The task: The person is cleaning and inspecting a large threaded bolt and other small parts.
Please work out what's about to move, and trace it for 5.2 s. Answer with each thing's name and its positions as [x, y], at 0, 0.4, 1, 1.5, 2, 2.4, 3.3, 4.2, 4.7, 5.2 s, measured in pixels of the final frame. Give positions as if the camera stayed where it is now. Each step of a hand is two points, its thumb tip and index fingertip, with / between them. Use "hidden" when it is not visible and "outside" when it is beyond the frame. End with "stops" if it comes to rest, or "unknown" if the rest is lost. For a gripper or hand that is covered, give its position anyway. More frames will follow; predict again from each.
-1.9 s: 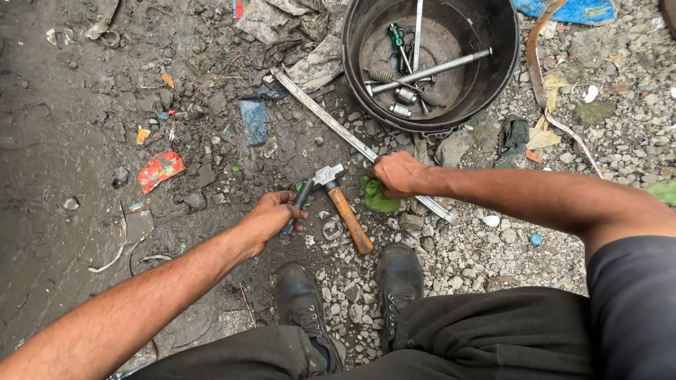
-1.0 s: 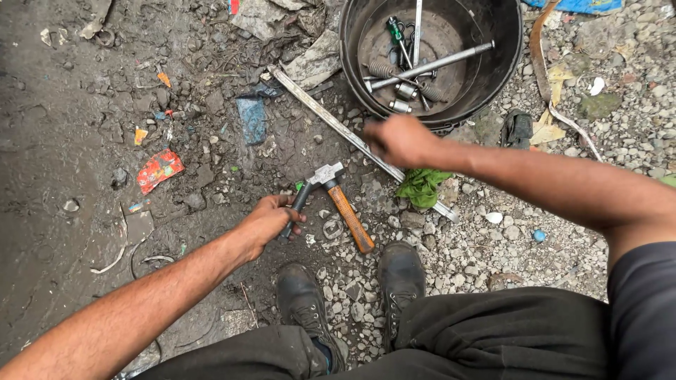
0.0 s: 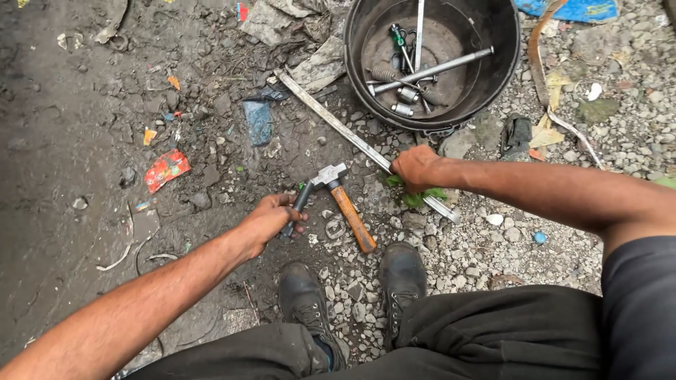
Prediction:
large dark threaded bolt: [298, 208] [299, 208] [301, 209] [301, 190] [302, 191] [308, 191] [328, 176] [297, 162] [331, 171] [346, 159]
green cloth rag: [416, 192] [416, 192] [416, 192] [416, 192] [416, 192] [416, 192] [416, 192] [399, 184] [378, 175] [369, 154]
left hand: [297, 217]/[299, 201] [299, 217]/[298, 201] [298, 218]/[297, 200] [303, 206]/[303, 186] [309, 192]/[308, 189] [313, 194]/[310, 183] [331, 176]/[333, 176] [306, 176]/[285, 157] [335, 181]/[331, 171] [354, 167]/[343, 152]
right hand: [406, 184]/[407, 177] [411, 188]/[411, 176] [404, 187]/[409, 173] [368, 190]/[371, 173] [339, 174]/[337, 167] [352, 181]/[346, 179] [333, 162]/[332, 165] [391, 207]/[387, 166] [367, 164]/[361, 151] [344, 131]/[347, 135]

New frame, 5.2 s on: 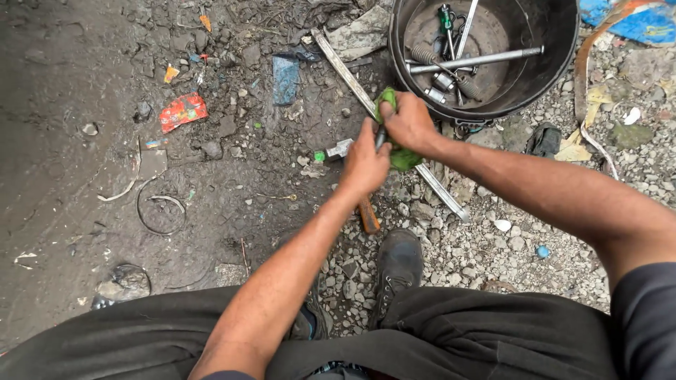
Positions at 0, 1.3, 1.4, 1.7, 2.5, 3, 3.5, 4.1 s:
large dark threaded bolt: [380, 137] [367, 120] [367, 122] [370, 122] [350, 101] [349, 94] [338, 88] [324, 82]
green cloth rag: [396, 137] [379, 134] [387, 136] [397, 138] [374, 105] [377, 109] [387, 76] [367, 88]
left hand: [388, 148]/[378, 129] [374, 120]/[377, 124] [372, 125]/[373, 134] [386, 124]/[373, 118] [364, 94]/[362, 78] [369, 92]/[358, 81] [355, 98]/[357, 110] [339, 70]/[349, 68]
right hand: [383, 107]/[384, 113] [378, 91]/[374, 106] [373, 99]/[376, 113] [376, 91]/[375, 113] [369, 78]/[365, 75] [376, 70]/[380, 65] [393, 44]/[386, 49] [357, 68]/[344, 73]

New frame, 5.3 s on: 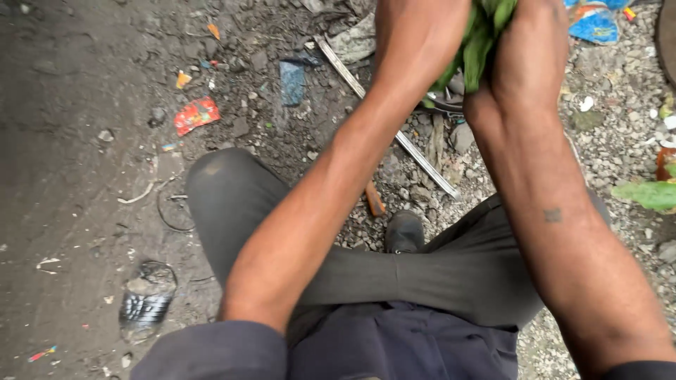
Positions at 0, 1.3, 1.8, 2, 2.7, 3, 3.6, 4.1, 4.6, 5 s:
large dark threaded bolt: hidden [417, 50] [418, 40] [417, 40] [427, 52] [426, 55] [434, 35] [425, 44] [437, 65] [434, 59]
green cloth rag: [481, 40] [464, 67] [476, 68] [483, 63] [446, 79] [467, 68] [511, 46] [461, 54] [463, 81] [459, 74]
left hand: outside/[445, 3] [448, 66]/[443, 37] [446, 55]/[440, 24] [444, 55]/[439, 24] [433, 63]/[441, 25] [439, 65]/[428, 29] [427, 57]/[417, 25] [427, 63]/[419, 32] [429, 70]/[440, 42] [419, 63]/[439, 33]
right hand: outside [479, 17]/[480, 12] [517, 47]/[510, 49] [549, 22]/[516, 16] [451, 35]/[453, 22] [464, 25]/[465, 33] [579, 8]/outside [477, 28]/[470, 23] [472, 32]/[457, 43] [475, 38]/[467, 23]

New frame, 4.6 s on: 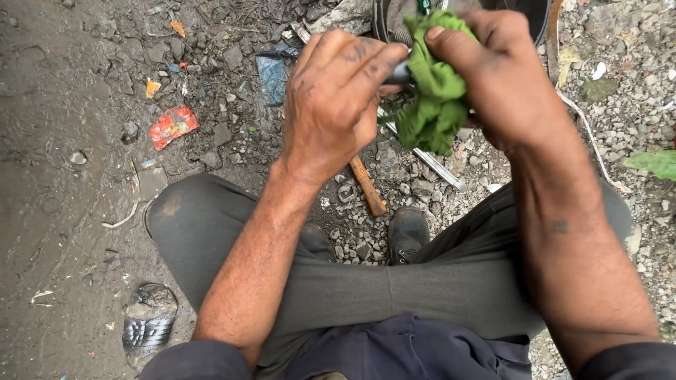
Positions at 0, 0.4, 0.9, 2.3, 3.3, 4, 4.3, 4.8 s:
large dark threaded bolt: [400, 73] [396, 66] hidden hidden [379, 42] [358, 27] [364, 35] [384, 56]
green cloth rag: [433, 84] [425, 82] [379, 71] [414, 75] [439, 49] [414, 44] [422, 47] [457, 32]
left hand: [394, 78]/[400, 49] [381, 71]/[396, 39] [400, 98]/[399, 71] [385, 118]/[396, 113] [377, 46]/[398, 31] [376, 49]/[355, 4] [383, 55]/[367, 26] [388, 67]/[380, 47]
right hand: [435, 31]/[422, 43] [437, 41]/[427, 24] [417, 61]/[416, 15] [414, 49]/[414, 37] [461, 3]/[443, 12] [425, 34]/[412, 19] [415, 51]/[410, 19] [434, 41]/[446, 13]

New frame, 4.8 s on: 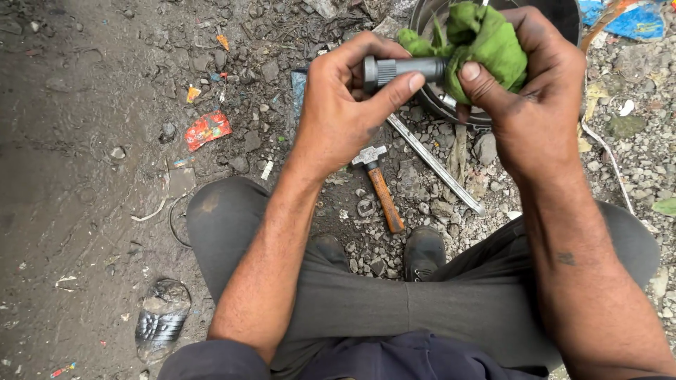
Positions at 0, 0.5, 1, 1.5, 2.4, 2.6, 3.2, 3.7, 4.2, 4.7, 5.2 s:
large dark threaded bolt: [414, 71] [417, 82] [418, 76] [413, 64] [417, 43] [416, 35] [399, 39] [390, 37] [393, 51] [383, 43] [373, 40]
green cloth rag: [484, 53] [452, 86] [471, 63] [477, 60] [455, 74] [461, 66] [492, 42] [441, 102] [437, 89] [470, 75] [506, 48]
left hand: [418, 81]/[411, 64] [417, 85]/[407, 80] [431, 81]/[415, 69] [420, 70]/[409, 60] [394, 38]/[389, 20] [369, 23]/[380, 14] [350, 19]/[363, 17] [358, 17]/[364, 7] [407, 60]/[398, 40] [375, 42]/[380, 30] [360, 32]/[369, 26]
right hand: [461, 60]/[474, 35] [459, 65]/[452, 53] [454, 75]/[454, 49] [441, 78]/[453, 48] [488, 29]/[467, 23] [510, 15]/outside outside/[514, 37] [451, 53]/[442, 68] [455, 40]/[437, 48] [515, 20]/[501, 10] outside

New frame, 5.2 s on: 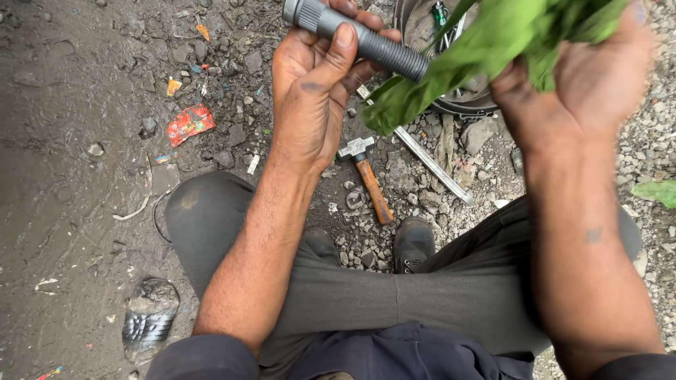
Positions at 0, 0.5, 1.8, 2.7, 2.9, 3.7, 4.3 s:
large dark threaded bolt: [357, 39] [343, 36] [334, 34] [327, 37] [330, 38] [363, 46] [351, 44]
green cloth rag: [486, 47] [397, 99] [425, 69] [404, 93] [402, 96] [386, 119] [380, 126]
left hand: [344, 32]/[353, 26] [328, 24]/[338, 14] [377, 27]/[371, 24] outside [308, 2]/outside [366, 25]/[351, 7] [350, 18]/outside
right hand: outside [459, 45]/[415, 47] [484, 19]/[466, 43] [429, 60]/[388, 59] [423, 62]/[388, 64] [406, 71]/[374, 73] [404, 79]/[383, 82]

